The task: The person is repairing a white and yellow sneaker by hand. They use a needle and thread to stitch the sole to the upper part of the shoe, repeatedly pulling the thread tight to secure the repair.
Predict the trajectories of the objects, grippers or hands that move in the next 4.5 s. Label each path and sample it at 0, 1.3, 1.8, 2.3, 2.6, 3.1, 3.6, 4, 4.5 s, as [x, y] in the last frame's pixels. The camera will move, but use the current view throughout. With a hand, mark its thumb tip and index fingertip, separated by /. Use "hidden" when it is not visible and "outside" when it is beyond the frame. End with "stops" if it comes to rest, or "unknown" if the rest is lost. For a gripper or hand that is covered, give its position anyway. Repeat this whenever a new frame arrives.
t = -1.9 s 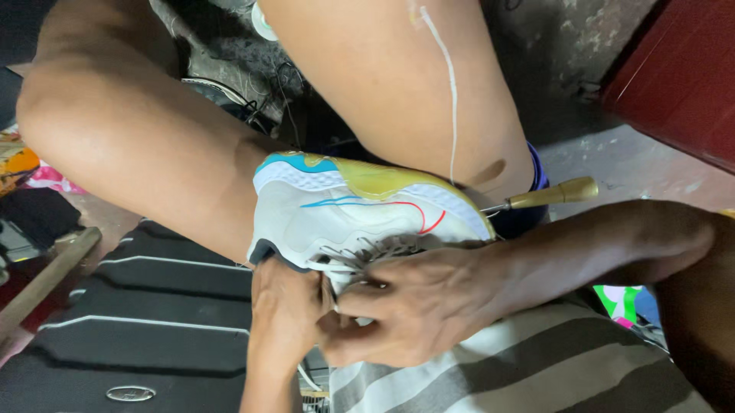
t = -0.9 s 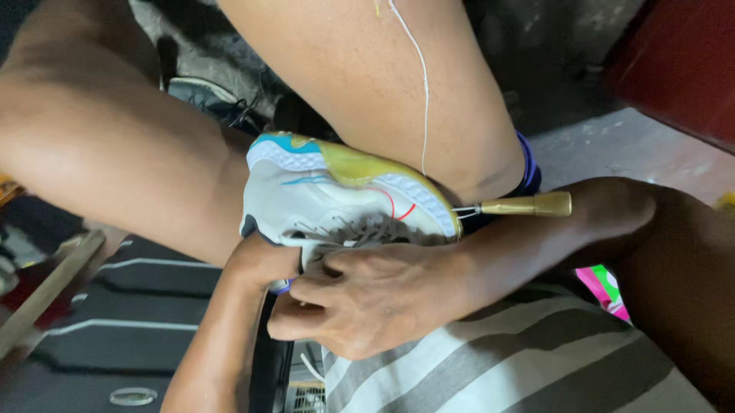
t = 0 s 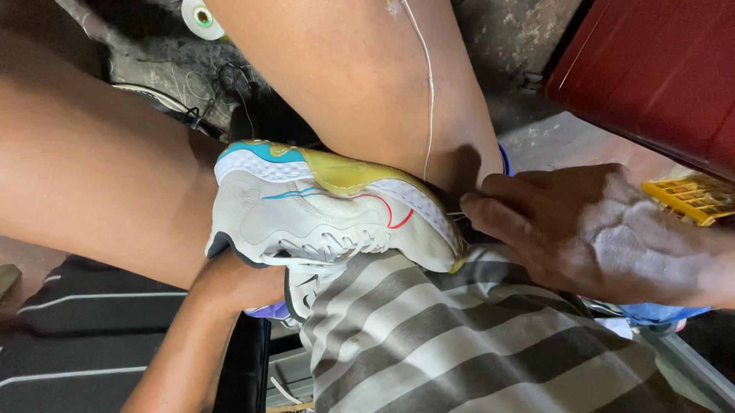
white and yellow sneaker: [333, 212] [335, 208] [337, 211] [325, 220] [328, 206] [397, 176] [409, 159] [379, 181] [367, 189]
wooden-handled stitching awl: [494, 212] [508, 194] [525, 181] [570, 136] [574, 122] [576, 150] [556, 191] [655, 172] [512, 199]
white stitching thread: [432, 103] [432, 103] [436, 75] [507, 174] [482, 174] [496, 180] [485, 153] [549, 177] [491, 203]
left hand: [315, 264]/[325, 228] [302, 256]/[314, 221] [296, 257]/[306, 223] [280, 267]/[291, 235] [258, 276]/[270, 239] [532, 241]/[518, 189] [499, 189]/[515, 141] [506, 228]/[559, 126] [517, 267]/[505, 96]
right hand: [522, 245]/[476, 197] [499, 216]/[478, 184] [495, 215]/[551, 178] [506, 197]/[566, 141] [533, 165]/[611, 129] [529, 204]/[597, 150] [509, 232]/[492, 179] [627, 203]/[621, 217] [468, 211]/[481, 192]

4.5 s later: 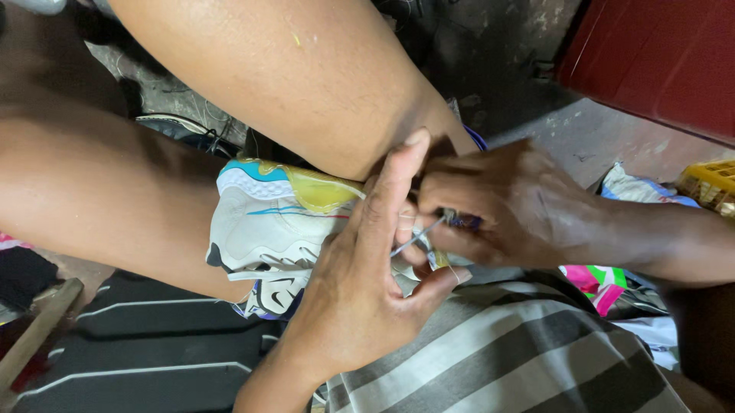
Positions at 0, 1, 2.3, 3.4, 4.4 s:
white and yellow sneaker: [304, 224] [279, 242] [311, 230] [315, 229] [308, 235]
wooden-handled stitching awl: [450, 219] [488, 234] [442, 209] [448, 229] [481, 217]
white stitching thread: [419, 227] [418, 210] [147, 309] [436, 202] [445, 151]
left hand: [457, 283]/[414, 134] [456, 270]/[398, 118] [23, 345]/[58, 385] [248, 273]/[264, 268] [271, 262]/[266, 249]
right hand: [417, 230]/[431, 212] [490, 233]/[470, 192] [413, 242]/[409, 196] [420, 300]/[397, 167] [456, 248]/[457, 237]

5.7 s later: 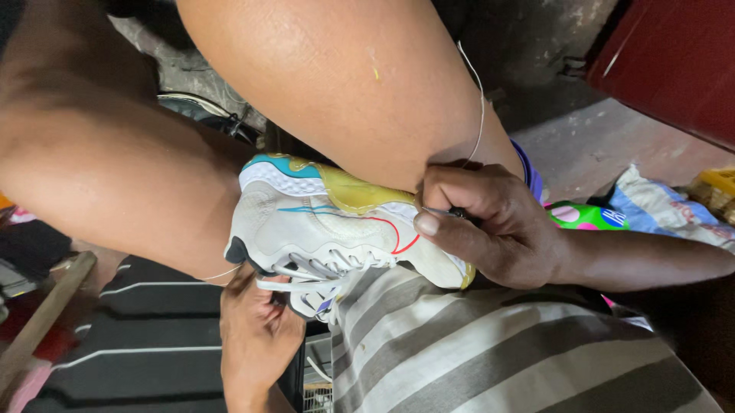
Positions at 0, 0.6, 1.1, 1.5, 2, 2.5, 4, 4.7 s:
white and yellow sneaker: [345, 224] [363, 223] [373, 212] [362, 209] [361, 212] [358, 209] [351, 240] [301, 240]
wooden-handled stitching awl: [457, 213] [470, 205] [601, 175] [519, 242] [510, 242] [513, 243] [499, 252] [463, 260]
white stitching thread: [481, 115] [478, 112] [485, 129] [485, 129] [485, 129] [485, 129] [485, 129] [268, 244]
left hand: [301, 289]/[299, 271] [248, 273]/[198, 259] [468, 265]/[455, 208] [461, 269]/[444, 214] [461, 265]/[446, 213] [468, 259]/[452, 204] [307, 312]/[270, 288] [233, 299]/[207, 297]
right hand: [423, 222]/[452, 233] [445, 219]/[466, 234] [565, 178]/[536, 160] [500, 245]/[469, 230] [506, 251]/[463, 231] [534, 256]/[464, 226] [477, 269]/[471, 220] [377, 286]/[355, 289]

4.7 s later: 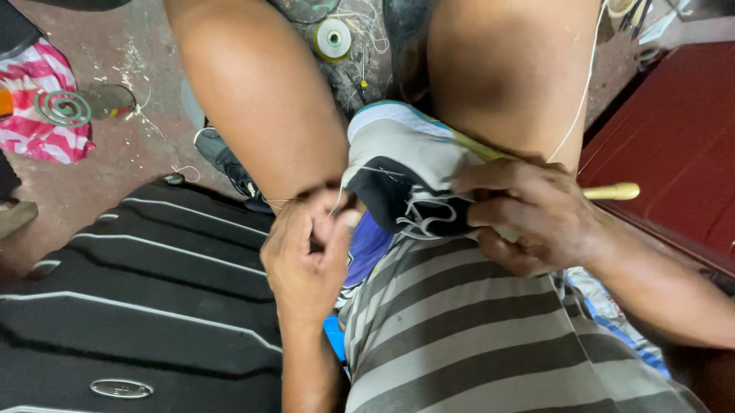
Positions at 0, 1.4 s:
white stitching thread: [350, 184] [303, 185]
left hand: [339, 206]/[322, 192] [408, 214]/[406, 182]
right hand: [487, 225]/[477, 216] [474, 229]/[472, 231]

